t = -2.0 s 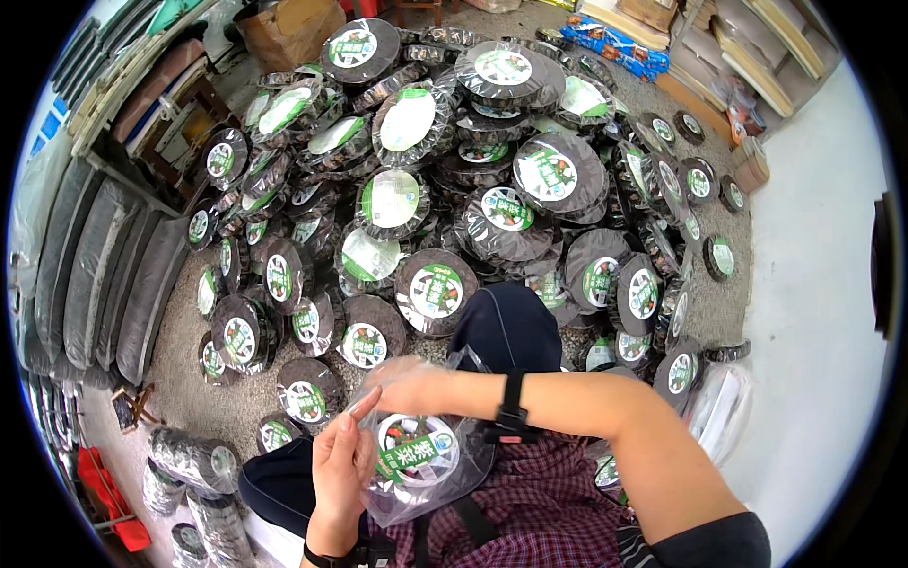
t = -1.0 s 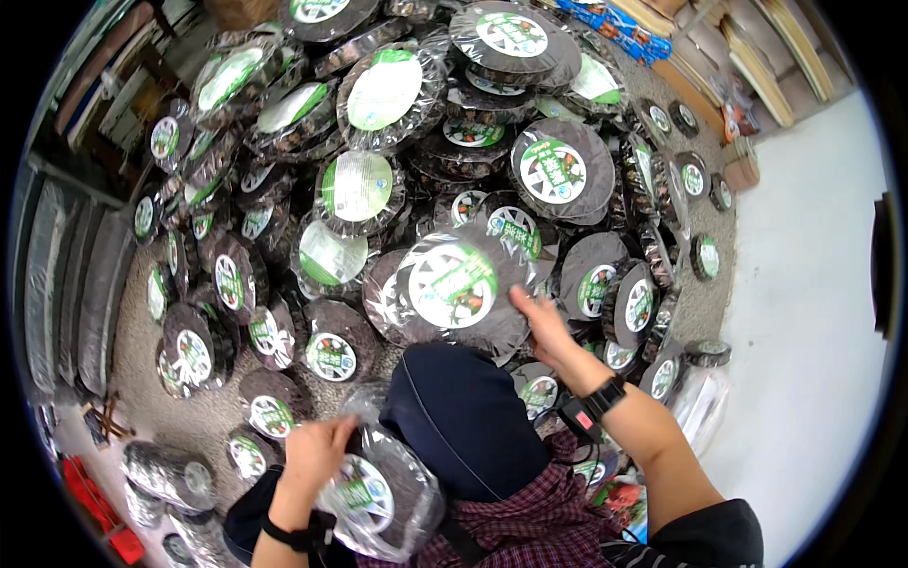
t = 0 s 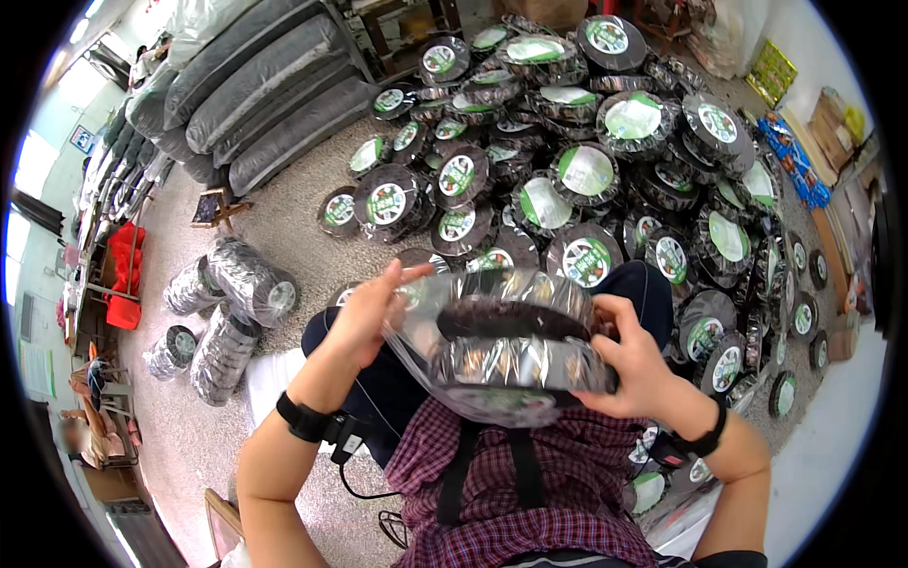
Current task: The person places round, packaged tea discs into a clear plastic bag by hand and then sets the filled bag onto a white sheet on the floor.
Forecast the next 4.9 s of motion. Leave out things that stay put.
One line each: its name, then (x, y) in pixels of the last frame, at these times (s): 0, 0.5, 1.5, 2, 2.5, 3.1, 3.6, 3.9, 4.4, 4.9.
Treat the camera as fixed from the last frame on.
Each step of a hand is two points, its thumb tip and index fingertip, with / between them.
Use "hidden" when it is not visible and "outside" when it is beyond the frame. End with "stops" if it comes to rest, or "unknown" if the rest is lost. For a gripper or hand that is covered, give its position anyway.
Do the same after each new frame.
clear plastic bag: (475, 355) (504, 367) (504, 338) (494, 361) (500, 358) (484, 367) (516, 373) (521, 378) (511, 366) (496, 366)
pair of wrapped dark discs: (518, 341) (641, 192) (507, 349) (503, 377) (491, 360) (495, 370) (505, 386) (515, 384) (493, 379) (471, 386)
left hand: (394, 261)/(430, 273) (423, 306)/(452, 310) (466, 358)/(512, 349) (506, 392)/(547, 383) (502, 382)/(533, 369) (404, 409)/(364, 325) (450, 330)/(470, 329) (522, 370)/(535, 363) (498, 348)/(515, 357) (484, 373)/(474, 360)
right hand: (581, 393)/(593, 353) (631, 369)/(652, 311) (592, 403)/(591, 377) (576, 434)/(585, 426) (594, 415)/(620, 350) (574, 321)/(568, 345) (565, 314)/(555, 324) (524, 335)/(522, 341) (524, 356)/(541, 355) (498, 364)/(477, 337)

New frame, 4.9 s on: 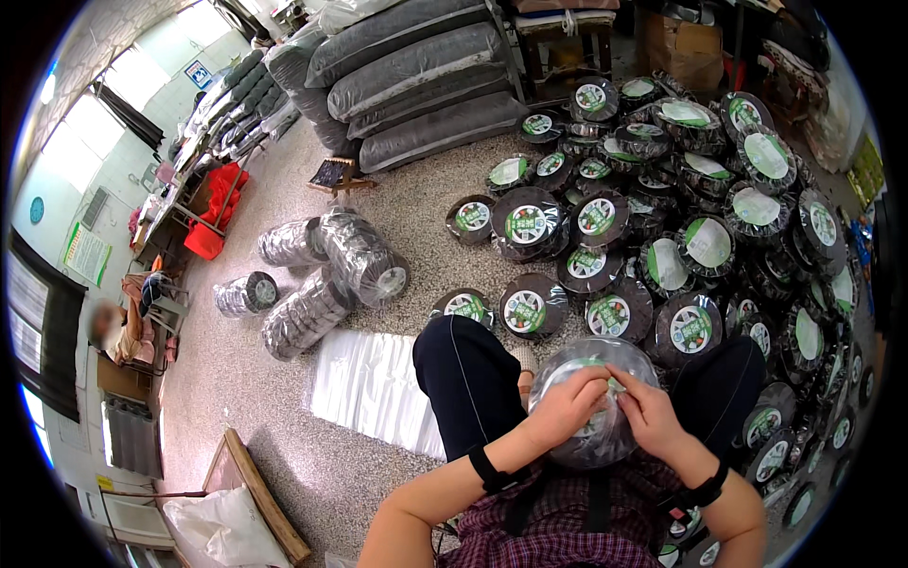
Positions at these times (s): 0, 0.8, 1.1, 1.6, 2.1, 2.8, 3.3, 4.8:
clear plastic bag: (593, 402) (597, 413) (601, 409) (592, 406) (609, 402) (258, 260) (295, 230) (295, 230)
clear plastic bag: hidden hidden hidden hidden hidden hidden (403, 390) (589, 358)
pair of wrapped dark discs: (593, 412) (598, 417) (599, 415) (594, 408) (605, 406) (242, 269) hidden hidden
left hand: (603, 403)/(603, 389) (598, 430)/(600, 416) (600, 407)/(597, 405) (601, 397)/(606, 389) (624, 413)/(620, 399) (256, 273)/(245, 266) (472, 401)/(466, 407) (496, 302)/(498, 316)
right hand: (621, 398)/(611, 369) (598, 425)/(603, 419) (617, 405)/(618, 401) (605, 418)/(612, 380) (637, 378)/(642, 361) (651, 365)/(649, 357) (699, 416)/(697, 414) (717, 347)/(714, 320)

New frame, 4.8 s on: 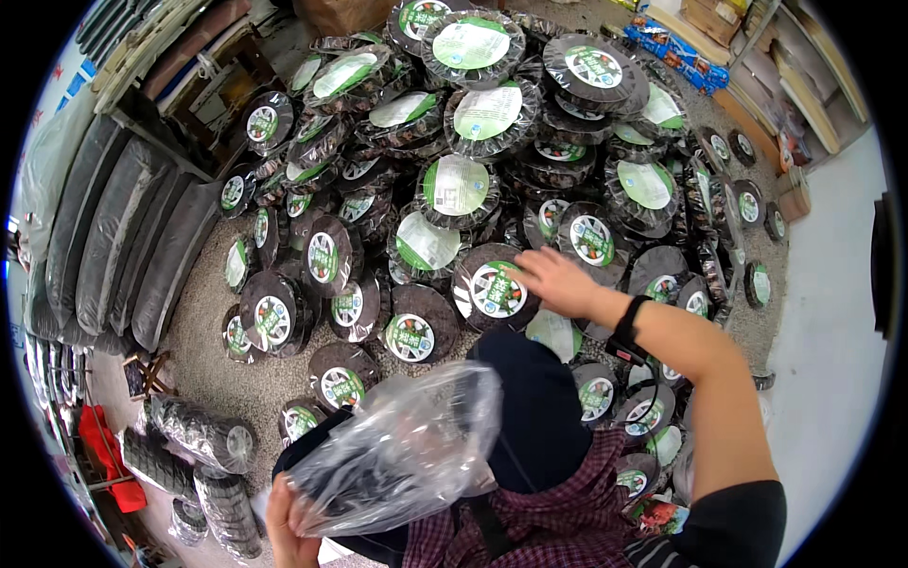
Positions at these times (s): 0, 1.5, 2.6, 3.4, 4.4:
clear plastic bag: (397, 447) (410, 404) (392, 444) (344, 420) (413, 429)
pair of wrapped dark discs: (495, 288) (462, 194) (441, 421) (364, 409) hidden
pair of wrapped dark discs: (328, 256) (328, 256) (328, 256) (338, 301) (424, 438)
left hand: (274, 484)/(287, 492) (364, 409)/(407, 412) (344, 429)/(387, 415) (335, 434)/(366, 422) (364, 446)/(381, 421)
right hand: (540, 292)/(515, 274) (505, 237)/(526, 130) (477, 452)/(471, 450) (360, 295)/(374, 283) (457, 457)/(440, 434)

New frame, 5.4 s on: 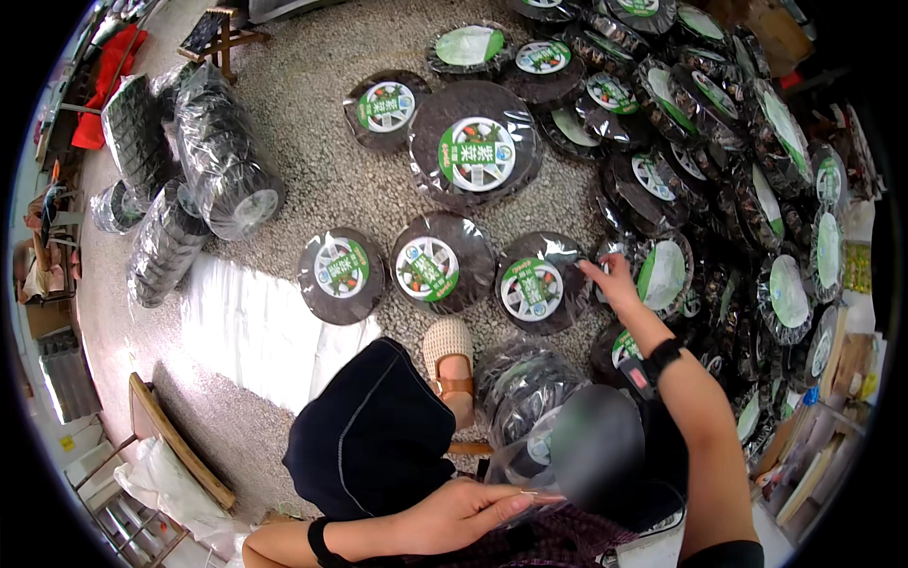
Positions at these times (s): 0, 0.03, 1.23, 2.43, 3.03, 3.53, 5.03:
clear plastic bag: (539, 419) (540, 419) (517, 467) (479, 416) (498, 493) outside (550, 463)
pair of wrapped dark discs: (543, 284) (544, 283) (518, 478) hidden hidden hidden hidden
wrapped dark disc: (441, 263) (441, 263) (441, 263) (324, 277) (606, 215) outside (544, 494)
pair of wrapped dark discs: (475, 146) (475, 146) (475, 146) (475, 146) (475, 146) (475, 146) (570, 210)
left hand: (525, 505)/(554, 493) (528, 508)/(548, 502) (430, 447)/(458, 428) (497, 556)/(523, 522) (442, 512)/(491, 512) outside/(550, 561) (517, 523)/(568, 504)
right hand: (585, 266)/(603, 259) (577, 268)/(599, 253) (569, 512)/(575, 492) (352, 268)/(362, 263) (684, 302)/(669, 258) (557, 557)/(571, 521) (609, 236)/(638, 202)

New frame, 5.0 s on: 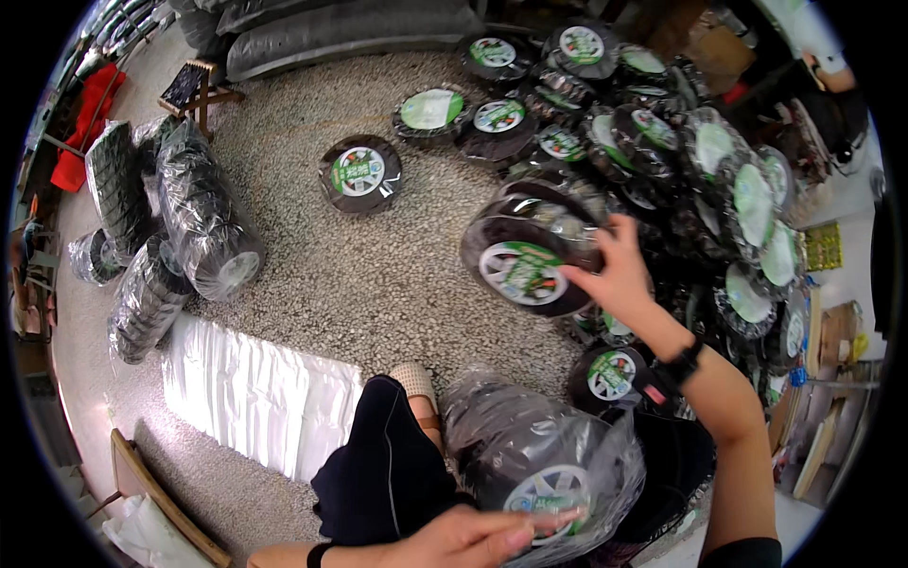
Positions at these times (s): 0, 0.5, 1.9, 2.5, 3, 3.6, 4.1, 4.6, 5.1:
clear plastic bag: (546, 461) (571, 561) (557, 538) (558, 534) (566, 541) (568, 546) (566, 555) (546, 551) (551, 555)
pair of wrapped dark discs: (532, 253) outside (544, 523) (545, 522) (554, 533) (555, 533) (551, 539) (531, 536) (536, 540)
left hand: (528, 516)/(570, 496) outside/(513, 532) (543, 560)/(553, 550) (547, 527)/(555, 522) (574, 547)/(592, 517) (558, 540)/(553, 540) (553, 549)/(550, 556) (532, 554)/(533, 552) (539, 556)/(540, 545)
right hand: (569, 271)/(592, 238) outside (600, 539)/(582, 540) (614, 498)/(592, 513) (593, 514)/(580, 506) outside (577, 558)/(578, 544) (557, 556)/(572, 546) outside/(554, 567)

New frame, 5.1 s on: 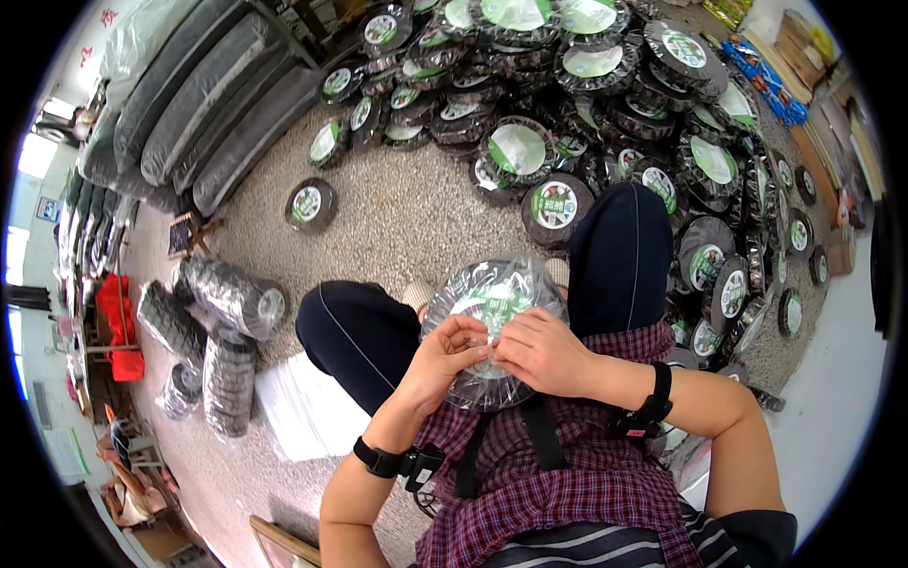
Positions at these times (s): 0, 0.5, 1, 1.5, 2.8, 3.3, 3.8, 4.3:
clear plastic bag: (492, 334) (488, 323) (337, 352) (200, 437) hidden hidden hidden (345, 328)
clear plastic bag: hidden hidden hidden (320, 408) (417, 259) (436, 299) (446, 298) (549, 286)
wrapped dark disc: (655, 189) (655, 189) (655, 189) (655, 189) (655, 189) (662, 189) (699, 189) (709, 182)
wrapped disc with pale green label: (709, 165) (709, 165) (709, 165) (709, 165) (709, 165) (709, 165) (712, 163) (726, 144)
left hand: (484, 341)/(479, 330) (482, 351)/(473, 350) (308, 387)/(296, 372) (265, 441)/(268, 435) (346, 281)/(367, 281) (380, 229)/(416, 228) (428, 218)/(427, 228) (522, 197)/(540, 204)
right hand: (498, 358)/(500, 344) (495, 315)/(494, 309) (527, 257)/(521, 241) (532, 306)/(528, 299) (560, 241)/(547, 260) (665, 230)/(676, 202) (736, 193)/(724, 193) (746, 181)/(744, 184)

